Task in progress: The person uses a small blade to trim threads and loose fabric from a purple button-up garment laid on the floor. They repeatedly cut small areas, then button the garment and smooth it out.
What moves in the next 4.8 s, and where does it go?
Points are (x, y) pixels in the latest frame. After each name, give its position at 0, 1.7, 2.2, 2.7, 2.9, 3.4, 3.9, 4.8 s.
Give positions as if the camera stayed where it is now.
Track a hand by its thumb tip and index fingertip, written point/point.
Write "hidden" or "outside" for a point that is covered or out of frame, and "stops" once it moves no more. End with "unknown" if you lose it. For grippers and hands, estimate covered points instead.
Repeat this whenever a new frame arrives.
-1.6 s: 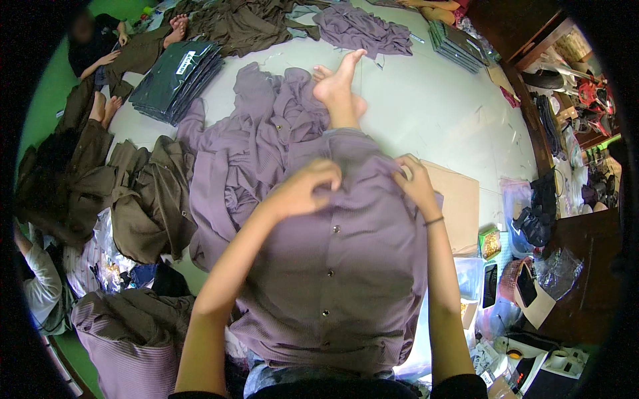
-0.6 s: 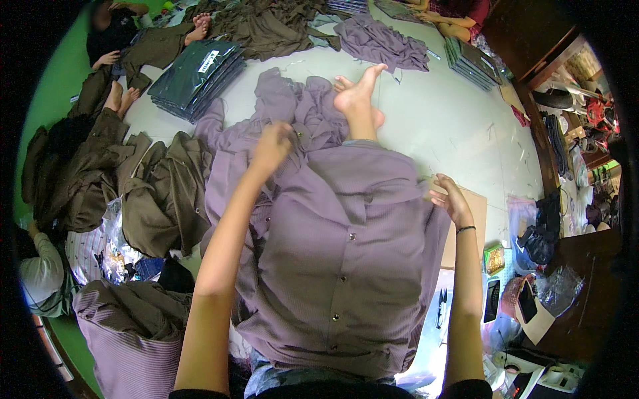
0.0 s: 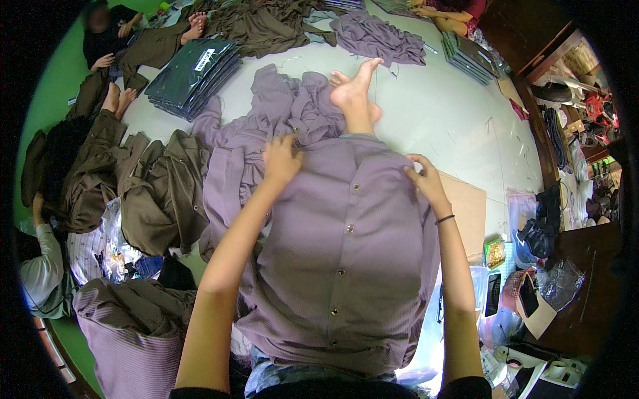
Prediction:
purple button-up cardigan: (342, 251) (335, 291) (335, 290) (332, 303) (328, 304) (319, 291) (313, 290) (328, 288)
left hand: (300, 152)/(298, 139) (271, 334)/(279, 323) (268, 321)/(271, 312) (255, 336)/(250, 322) (258, 334)/(245, 320) (277, 352)/(274, 339) (285, 347)/(280, 339) (235, 327)/(242, 324)

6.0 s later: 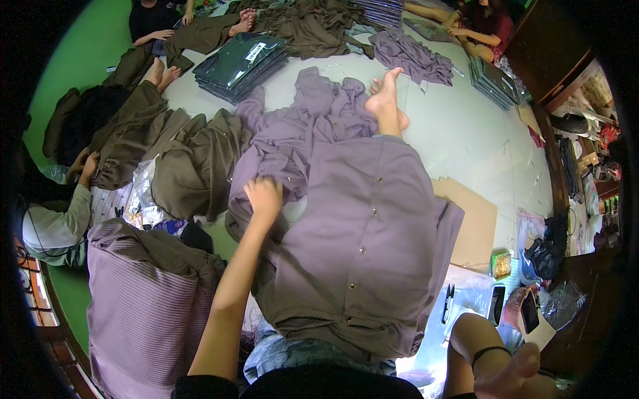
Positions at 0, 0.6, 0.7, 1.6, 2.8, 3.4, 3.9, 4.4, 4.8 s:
purple button-up cardigan: (280, 160) (292, 65) (296, 67) (369, 232) (420, 199) (332, 47) (333, 148) (348, 216) (385, 230)
right hand: (391, 67)/(380, 78) (445, 173)/(465, 141) (448, 231)/(498, 170) (443, 196)/(433, 180) (375, 274)/(383, 245) (428, 89)/(428, 95) (527, 216)/(543, 189) (342, 282)/(351, 258) (493, 241)/(504, 234)

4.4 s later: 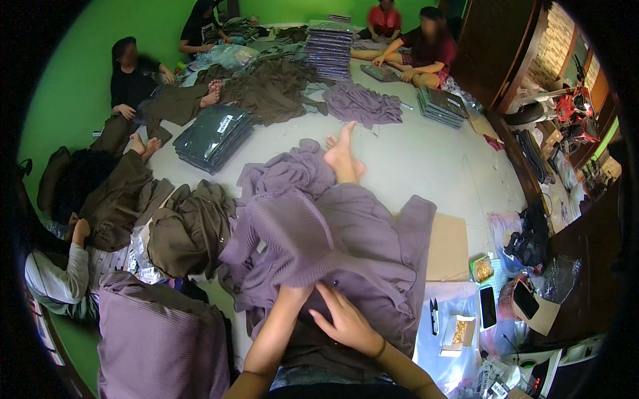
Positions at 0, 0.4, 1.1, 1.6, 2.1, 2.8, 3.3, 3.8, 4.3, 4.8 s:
purple button-up cardigan: (315, 254) (345, 259) (341, 301) (307, 277) (315, 270) (339, 314) (338, 321) (341, 317) (324, 240) (305, 245)
left hand: (280, 246)/(283, 227) (189, 251)/(190, 231) (215, 228)/(211, 207) (286, 259)/(280, 236) (249, 114)/(239, 109) (419, 317)/(410, 302) (418, 330)/(409, 321) (392, 359)/(400, 350) (275, 282)/(290, 273) (226, 272)/(234, 263)
right hand: (322, 311)/(326, 289) (457, 248)/(467, 238) (403, 285)/(412, 270) (389, 287)/(399, 271) (396, 289)/(405, 273) (404, 288)/(414, 272) (456, 246)/(469, 232) (410, 217)/(395, 218) (402, 283)/(399, 279) (450, 282)/(469, 249)

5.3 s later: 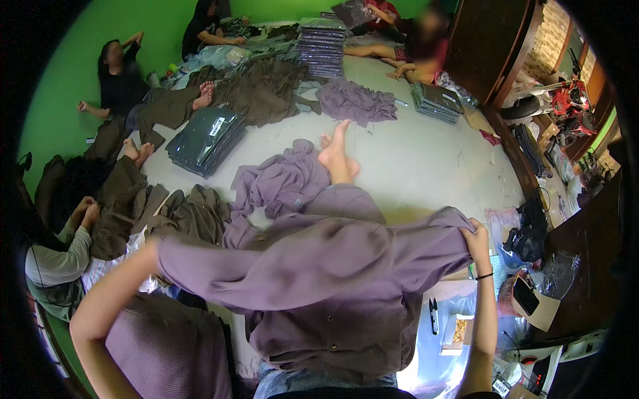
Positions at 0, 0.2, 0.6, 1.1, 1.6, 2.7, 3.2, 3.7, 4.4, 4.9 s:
purple button-up cardigan: (319, 261) (321, 246) (365, 268) (378, 212) (331, 245) (323, 274) (327, 273) (334, 273) (339, 268) (336, 272)
left hand: (190, 243)/(197, 240) (147, 207)/(148, 201) (329, 281)/(333, 252) (286, 77)/(291, 58) (241, 284)/(246, 275) (281, 334)/(289, 333) (260, 232)/(261, 234) (269, 241)/(267, 244) (322, 182)/(320, 177) (364, 243)/(363, 257)
right hand: (459, 231)/(460, 226) (452, 244)/(453, 239) (460, 318)/(460, 303) (521, 126)/(520, 129) (433, 331)/(426, 313) (295, 303)/(307, 283) (281, 331)/(280, 324) (293, 343)/(295, 337) (342, 325)/(337, 292) (368, 327)/(366, 317)

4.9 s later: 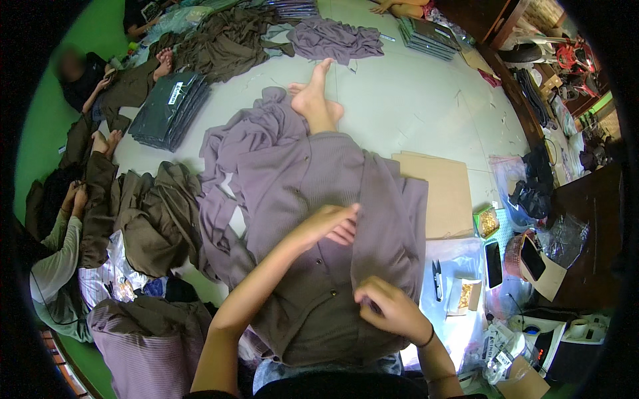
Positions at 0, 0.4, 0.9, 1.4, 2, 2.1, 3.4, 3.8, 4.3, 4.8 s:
small black thread snips: (437, 274) (437, 274) (437, 274) (437, 274) (439, 265) (439, 265) (357, 315) (358, 319) (367, 310) (358, 307)
left hand: (353, 205)/(354, 219) (374, 147)/(369, 137) (323, 289)/(322, 265) (288, 337)/(291, 325) (339, 293)/(333, 289) (335, 291)/(332, 288) (330, 286)/(334, 287) (336, 302)/(328, 290) (332, 293)/(331, 290) (333, 295)/(331, 296)
right hand: (363, 310)/(360, 300) (360, 357)/(345, 347) (362, 319)/(354, 302) (418, 302)/(414, 291) (434, 275)/(443, 263) (434, 274)/(443, 265) (356, 327)/(366, 320) (358, 329)/(366, 321) (366, 321)/(377, 314) (356, 316)/(369, 309)

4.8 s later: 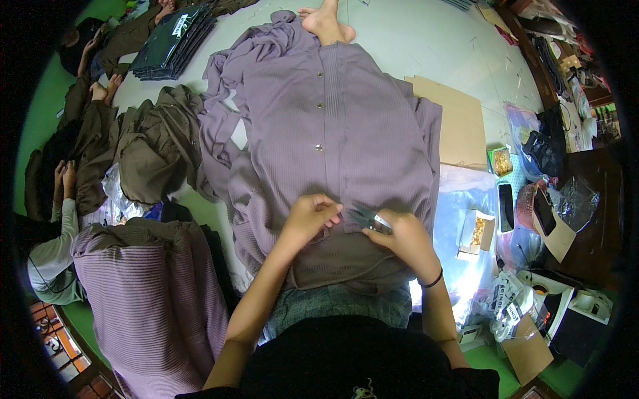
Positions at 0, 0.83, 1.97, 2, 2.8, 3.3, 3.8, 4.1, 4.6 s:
small black thread snips: (369, 220) (365, 226) (367, 214) (365, 207) (366, 196) (361, 212) (364, 232) (356, 235) (352, 237)
left hand: (341, 207)/(339, 210) (334, 200)/(335, 203) (331, 197)/(333, 200) (331, 197)/(333, 200) (316, 191)/(320, 196) (319, 211)/(316, 208) (331, 221)/(329, 217) (327, 223)/(324, 216) (327, 230)/(325, 224)
right hand: (367, 232)/(380, 225) (364, 239)/(376, 237) (361, 227)/(373, 222) (362, 223)/(374, 217) (363, 211)/(378, 206) (360, 226)/(375, 219) (361, 247)/(376, 241) (356, 251)/(370, 247) (352, 248)/(362, 260)

